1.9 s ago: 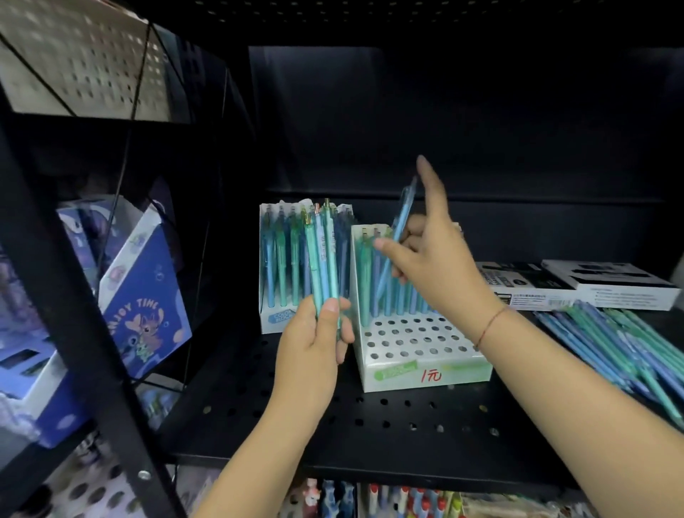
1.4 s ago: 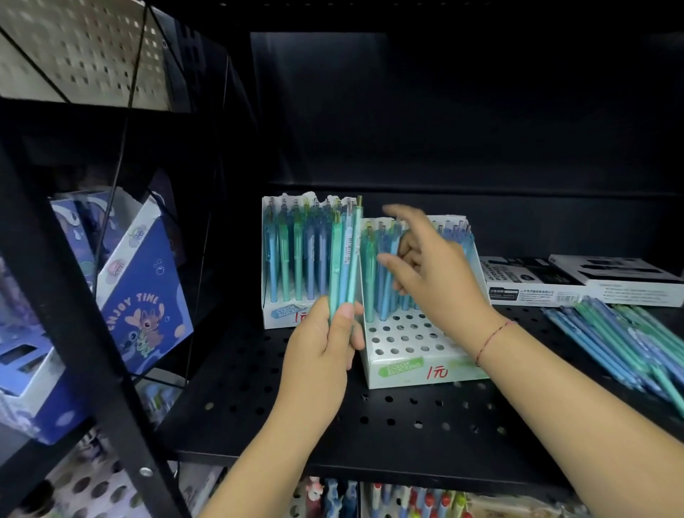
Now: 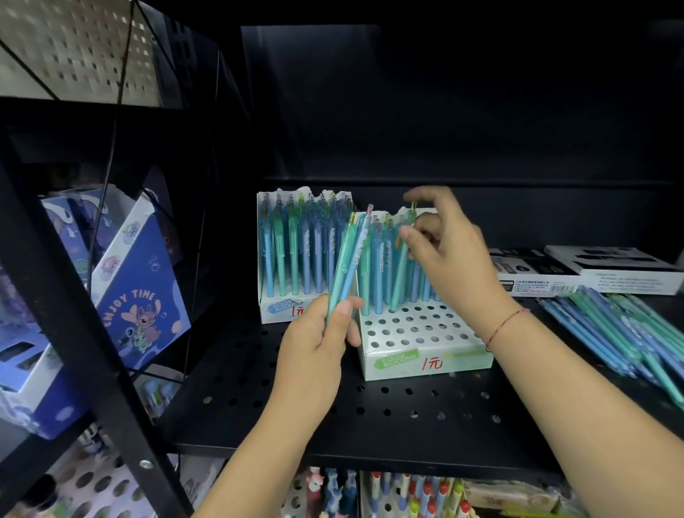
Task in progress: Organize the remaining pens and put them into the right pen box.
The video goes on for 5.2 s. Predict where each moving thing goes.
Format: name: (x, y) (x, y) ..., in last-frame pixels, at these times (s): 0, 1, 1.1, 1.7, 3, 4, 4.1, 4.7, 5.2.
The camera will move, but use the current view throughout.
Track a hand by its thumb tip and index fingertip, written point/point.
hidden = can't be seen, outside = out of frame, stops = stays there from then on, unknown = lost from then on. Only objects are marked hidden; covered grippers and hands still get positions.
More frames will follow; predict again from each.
light blue pen: (355, 262) (430, 247) (431, 252) (412, 265) stops
green pen: (344, 265) (348, 267) (347, 269) (346, 269) (425, 261) (420, 266) (421, 266) (432, 264) (432, 264)
left hand: (343, 298)/(363, 315) (349, 300)/(375, 301) (347, 300)/(374, 302) (349, 300)/(373, 299) (396, 332)/(353, 265) (392, 333)/(351, 267) (394, 334)/(351, 266) (406, 342)/(362, 269) (405, 342)/(363, 271)
right hand: (400, 224)/(406, 199) (463, 185)/(447, 180) (453, 192)/(440, 187) (415, 214)/(417, 196) (444, 200)/(427, 201) (422, 224)/(422, 225) (425, 224)/(425, 224) (558, 318)/(588, 311) (532, 332)/(571, 325)

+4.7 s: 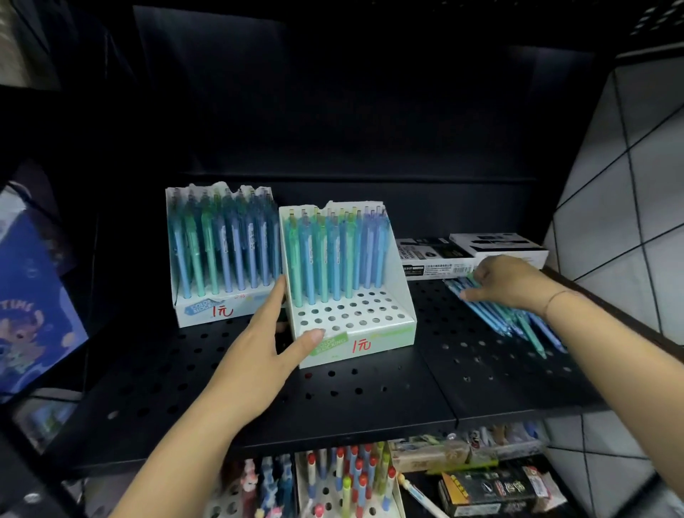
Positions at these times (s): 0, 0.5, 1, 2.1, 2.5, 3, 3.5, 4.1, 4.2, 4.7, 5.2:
green pen: hidden hidden hidden (358, 252) (393, 226) (375, 249) (370, 251) (364, 254) stops
lavender blue pen: hidden hidden hidden (347, 252) (329, 258) (332, 262) (353, 259) (385, 245) (387, 245) (378, 254) (378, 253)
lavender blue pen: hidden hidden hidden (346, 232) (319, 242) (319, 247) (331, 253) (295, 240) (295, 242) (317, 250) (338, 262)
light blue pen: hidden hidden hidden (335, 258) (312, 258) (311, 264) (320, 265) (285, 256) (285, 258) (306, 265) (324, 274)
left hand: (324, 327)/(281, 262) (324, 328)/(282, 263) (324, 329)/(282, 263) (354, 285)/(370, 305) (330, 283)/(353, 287) (324, 286)/(346, 287) (334, 292)/(357, 295) (301, 284)/(324, 286) (300, 287)/(323, 289) (314, 293)/(340, 299) (331, 303)/(353, 313)
right hand: (457, 295)/(481, 286) (438, 309)/(468, 299) (436, 301)/(456, 283) (339, 237)/(329, 239) (389, 202)/(400, 163) (367, 232)/(367, 191) (362, 213)/(350, 204) (383, 204)/(387, 184) (386, 205)/(389, 184) (377, 218)/(373, 215) (347, 234)/(328, 213)

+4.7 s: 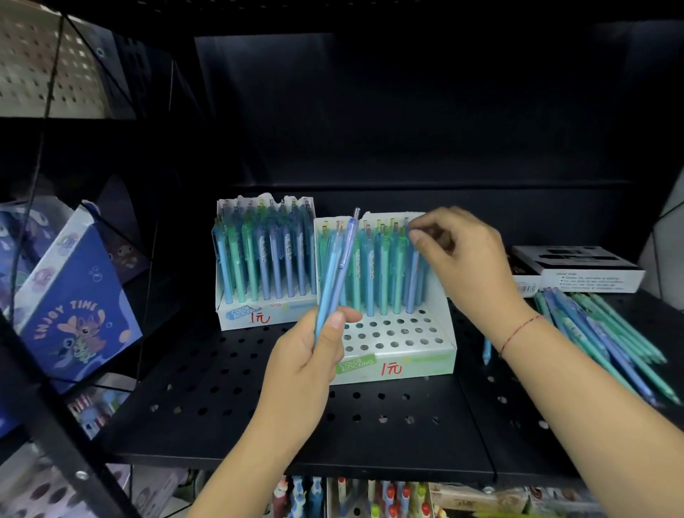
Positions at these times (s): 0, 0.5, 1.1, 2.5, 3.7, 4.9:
lavender blue pen: (344, 265) (365, 279) (434, 264) (425, 268) stops
light blue pen: (330, 281) (348, 291) (327, 276) (448, 269) (431, 277) (431, 277)
left hand: (335, 312)/(364, 319) (351, 323)/(377, 335) (319, 309)/(332, 337) (369, 336)/(313, 275) stops
right hand: (414, 231)/(410, 228) (371, 250)/(355, 227) (437, 219)/(435, 200) (458, 207)/(451, 192) (561, 329)/(595, 332) (527, 330)/(547, 329)

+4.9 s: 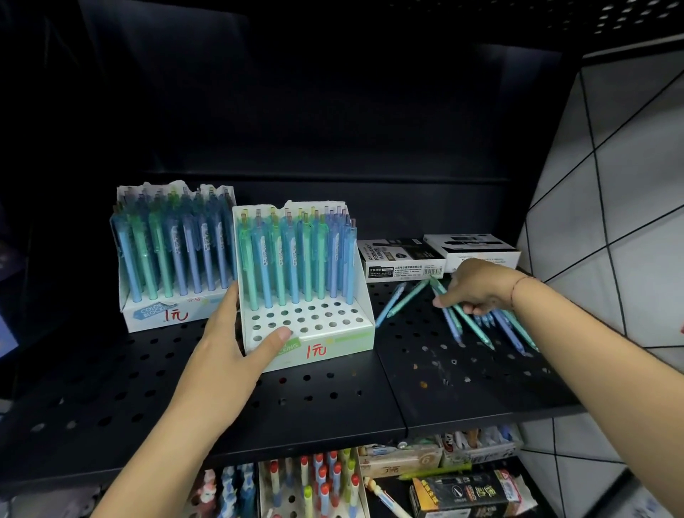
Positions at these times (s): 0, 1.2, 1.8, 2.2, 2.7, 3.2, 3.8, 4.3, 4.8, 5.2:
green pen: hidden hidden hidden (434, 306) (436, 268) (445, 263) (342, 263) (339, 212) (338, 254) (345, 255)
green pen: hidden hidden hidden hidden (438, 237) (444, 250) (330, 258) (251, 245) (240, 256) (261, 259)
green pen: hidden hidden hidden hidden (431, 242) (435, 247) (322, 259) (226, 234) (221, 247) (242, 256)
lavender blue pen: hidden (450, 331) (443, 335) (439, 323) (423, 252) (428, 247) (309, 259) (214, 240) (207, 252) (227, 261)
light blue pen: (390, 304) (440, 328) (429, 333) (418, 319) (416, 256) (426, 247) (300, 256) (196, 240) (190, 250) (210, 258)
left hand: (289, 322)/(234, 267) (290, 322)/(235, 268) (288, 322)/(234, 269) (287, 322)/(233, 269) (288, 320)/(233, 268) (289, 302)/(236, 242) (319, 286)/(340, 305) (230, 272)/(246, 300) (225, 288)/(250, 307) (238, 299)/(258, 321)
right hand: (435, 306)/(450, 304) (418, 327)/(442, 312) (412, 335)/(425, 317) (411, 317)/(426, 302) (411, 254)/(418, 254) (411, 248)/(406, 260) (301, 258)/(309, 256) (321, 194)/(324, 196) (327, 216)/(327, 188) (333, 215)/(331, 180)

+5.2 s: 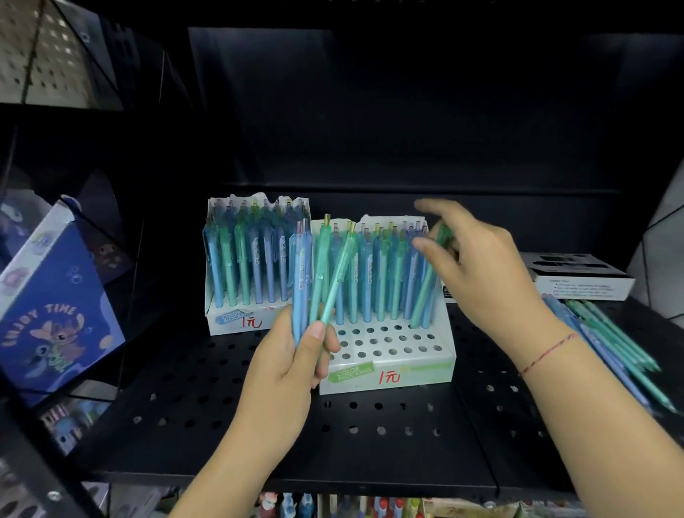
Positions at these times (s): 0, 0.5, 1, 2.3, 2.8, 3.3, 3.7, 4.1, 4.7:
green pen: (429, 278) (420, 281) (408, 300) stops
green pen: (339, 278) (349, 281) (365, 295) (397, 299) stops
green pen: (320, 272) (331, 277) (347, 281) (352, 281) (427, 261) (393, 284) (383, 308) stops
lavender blue pen: (307, 278) (317, 281) (332, 282) (334, 282) (310, 281) (323, 280) (343, 281) (360, 293) (391, 281)
light blue pen: (299, 281) (308, 286) (320, 289) (320, 289) (296, 287) (310, 287) (310, 286) (328, 295) (304, 286)
left hand: (315, 318)/(333, 342) (319, 322)/(338, 348) (334, 319)/(354, 341) (325, 323)/(341, 350) (309, 316)/(330, 307) (315, 323)/(341, 314) (319, 321)/(342, 318) (333, 327)/(357, 346) (309, 319)/(334, 315)
right hand: (416, 234)/(415, 195) (416, 238)/(416, 233) (380, 260)/(367, 241) (390, 252)/(383, 226) (460, 208)/(482, 186) (393, 254)/(402, 235) (402, 246)/(397, 237) (369, 269)/(357, 250) (392, 251)/(404, 225)

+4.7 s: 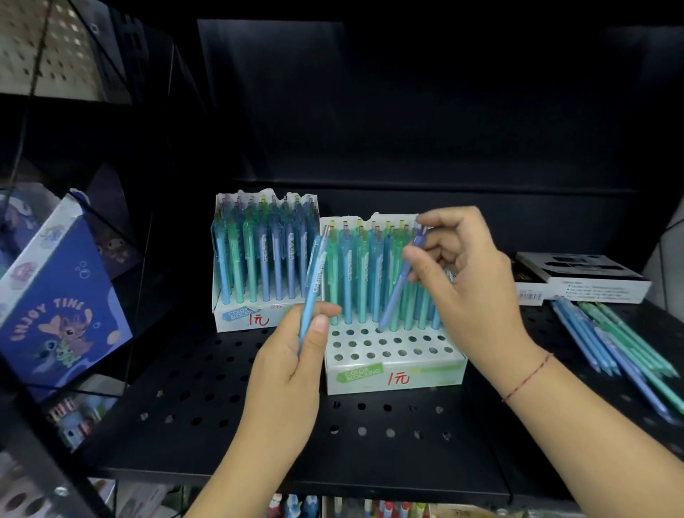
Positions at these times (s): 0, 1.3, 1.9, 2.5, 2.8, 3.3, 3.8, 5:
lavender blue pen: (402, 281) (385, 284) stops
light blue pen: (313, 284) (371, 285) (382, 291) (371, 288) stops
bunch of blue pens: (588, 337) (588, 337) (588, 337) (588, 337) (588, 337) (588, 337) (588, 337) (599, 372)
left hand: (319, 319)/(344, 314) (356, 334)/(349, 300) (370, 345)/(313, 270) (374, 348)/(318, 271) (373, 347)/(319, 270) (375, 348)/(321, 268) (379, 354)/(324, 270) (377, 352)/(325, 272)
right hand: (405, 250)/(417, 223) (402, 246)/(384, 246) (394, 254)/(392, 218) (371, 266)/(366, 211) (371, 260)/(362, 213) (541, 274)/(552, 271) (597, 342)/(625, 346) (545, 360)/(584, 353)

